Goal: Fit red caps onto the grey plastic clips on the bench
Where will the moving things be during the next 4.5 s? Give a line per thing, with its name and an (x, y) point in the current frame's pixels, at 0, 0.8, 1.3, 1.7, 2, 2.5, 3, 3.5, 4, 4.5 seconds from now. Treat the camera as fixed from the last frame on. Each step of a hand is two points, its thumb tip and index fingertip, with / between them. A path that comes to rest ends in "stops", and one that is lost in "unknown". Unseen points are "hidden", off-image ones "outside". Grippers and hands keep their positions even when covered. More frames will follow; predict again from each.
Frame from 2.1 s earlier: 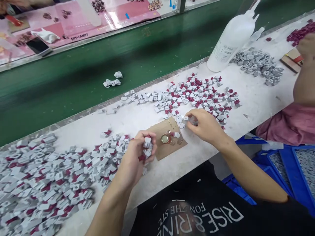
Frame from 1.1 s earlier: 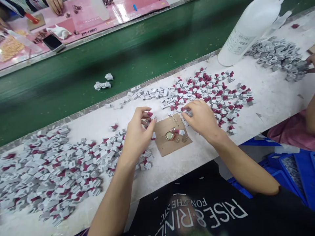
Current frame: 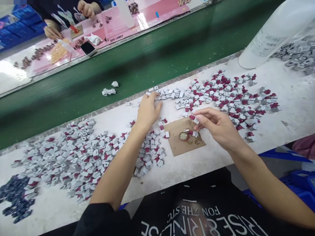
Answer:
grey clip with red cap: (193, 119) (193, 130) (189, 135) (187, 136) (187, 135) (189, 128) (187, 129) (187, 135) (187, 135) (180, 127)
small grey plastic clip: (158, 96) (164, 116) (167, 124) (168, 128) (170, 131) (176, 127) (181, 127) (181, 134) (182, 133) (175, 126)
left hand: (159, 103)/(160, 97) (166, 119)/(164, 117) (171, 123)/(171, 122) (171, 130)/(171, 126) (173, 133)/(171, 127) (182, 130)/(181, 125) (186, 130)/(187, 125) (188, 137)/(189, 133) (189, 137)/(190, 134) (179, 128)/(178, 125)
right hand: (194, 115)/(192, 117) (193, 133)/(193, 128) (191, 136)/(191, 135) (191, 138)/(188, 138) (191, 138)/(186, 139) (192, 128)/(192, 127) (191, 129)/(189, 128) (188, 137)/(189, 135) (188, 136)/(189, 135) (188, 130)/(186, 125)

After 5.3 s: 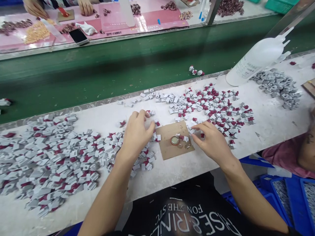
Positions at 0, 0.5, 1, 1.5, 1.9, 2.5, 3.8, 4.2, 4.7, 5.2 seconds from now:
grey clip with red cap: (149, 114) (156, 120) (154, 124) (154, 120) (149, 82) (152, 75) hidden hidden hidden hidden
grey clip with red cap: hidden hidden hidden hidden (163, 75) (166, 71) (209, 118) (194, 130) (190, 135) (185, 140)
small grey plastic clip: hidden hidden hidden hidden hidden hidden hidden (147, 96) (164, 122) (167, 140)
left hand: (151, 121)/(150, 118) (156, 125)/(157, 119) (153, 129)/(155, 121) (153, 124)/(154, 115) (148, 87)/(149, 81) (152, 82)/(151, 73) (162, 126)/(163, 121) (146, 103)/(149, 98) (167, 124)/(165, 121) (173, 143)/(171, 138)
right hand: (194, 133)/(192, 130) (185, 141)/(183, 137) (187, 137)/(185, 135) (183, 119)/(180, 118) (160, 79)/(161, 68) (164, 65)/(164, 71) (208, 118)/(211, 115) (191, 132)/(190, 127) (190, 137)/(187, 131) (185, 141)/(184, 138)

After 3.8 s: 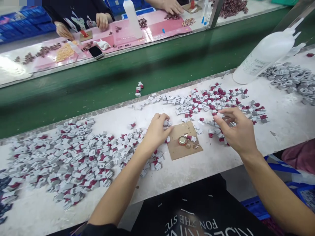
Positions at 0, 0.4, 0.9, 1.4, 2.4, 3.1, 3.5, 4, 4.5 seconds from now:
grey clip with red cap: (217, 116) (201, 128) (197, 133) (192, 138) (188, 141) (189, 140) (198, 133) (196, 134) (193, 135)
small grey plastic clip: hidden (154, 99) (171, 121) (175, 139) (172, 140) (175, 139) (187, 133) stops
left hand: (170, 127)/(170, 121) (153, 105)/(156, 100) (174, 123)/(172, 120) (180, 141)/(178, 137) (177, 141)/(174, 138) (179, 140)/(177, 137) (193, 135)/(190, 132) (194, 137)/(192, 133) (196, 138)/(194, 134)
right hand: (215, 116)/(218, 113) (198, 130)/(197, 126) (197, 135)/(194, 130) (193, 139)/(192, 136) (188, 141)/(190, 140) (189, 139)/(191, 140) (202, 130)/(198, 133) (200, 130)/(196, 132) (194, 132)/(193, 135)

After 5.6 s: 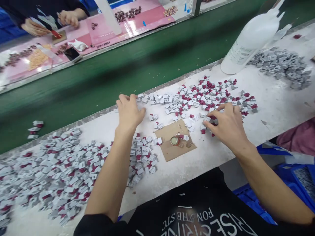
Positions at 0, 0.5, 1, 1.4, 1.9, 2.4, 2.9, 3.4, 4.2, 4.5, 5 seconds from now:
grey clip with red cap: hidden (209, 120) (203, 124) (181, 139) (178, 142) (181, 137) (187, 132) (182, 137) (150, 119) hidden hidden
small grey plastic clip: hidden hidden (148, 116) (149, 130) (156, 137) (163, 137) (177, 133) (177, 136) hidden hidden hidden
left hand: (142, 109)/(138, 100) (145, 105)/(146, 103) (149, 118)/(147, 114) (148, 133)/(153, 128) (160, 139)/(161, 134) (167, 140)/(165, 137) (182, 137)/(180, 132) (185, 140)/(183, 135) (148, 120)/(148, 121) (125, 113)/(121, 105) (140, 115)/(134, 116)
right hand: (206, 118)/(208, 118) (206, 123)/(204, 118) (200, 127)/(205, 123) (185, 141)/(182, 140) (183, 143)/(177, 143) (185, 138)/(183, 137) (188, 133)/(189, 130) (183, 138)/(185, 136) (215, 116)/(211, 113) (212, 117)/(211, 116) (210, 116)/(216, 115)

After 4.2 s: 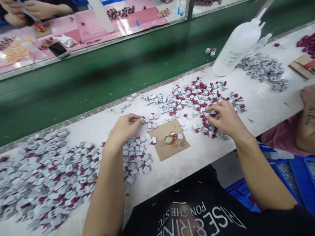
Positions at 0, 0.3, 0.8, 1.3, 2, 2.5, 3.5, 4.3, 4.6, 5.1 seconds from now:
grey clip with red cap: hidden (205, 117) (207, 115) (178, 131) (171, 141) (171, 140) (174, 131) (173, 141) (176, 130) (174, 133)
small grey plastic clip: hidden hidden (129, 114) (170, 132) (142, 140) (153, 138) (166, 131) (153, 135) (161, 134) (166, 134)
left hand: (143, 120)/(143, 120) (119, 113)/(115, 105) (134, 115)/(129, 115) (179, 128)/(181, 130) (150, 138)/(149, 137) (156, 141)/(156, 136) (174, 134)/(171, 130) (159, 137)/(155, 134) (167, 136)/(166, 133) (171, 136)/(171, 131)
right hand: (208, 116)/(205, 113) (206, 117)/(205, 116) (204, 115)/(209, 115) (178, 135)/(184, 133) (173, 141)/(172, 144) (174, 142)/(173, 145) (176, 130)/(178, 129) (177, 140)/(174, 142) (177, 131)/(180, 129) (175, 132)/(177, 131)

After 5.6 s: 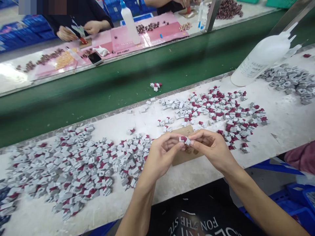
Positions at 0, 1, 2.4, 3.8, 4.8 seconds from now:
grey clip with red cap: (186, 140) (140, 113) hidden hidden hidden
small grey plastic clip: (181, 139) (137, 115) hidden hidden hidden
small grey plastic clip: hidden hidden (255, 130) (230, 117) (192, 133)
left hand: (188, 143)/(186, 140) (143, 113)/(140, 115) (172, 105)/(166, 104) (166, 146)/(168, 143) (193, 136)/(192, 132)
right hand: (188, 140)/(188, 141) (139, 91)/(137, 90) (253, 127)/(251, 133) (231, 117)/(229, 117) (192, 133)/(190, 131)

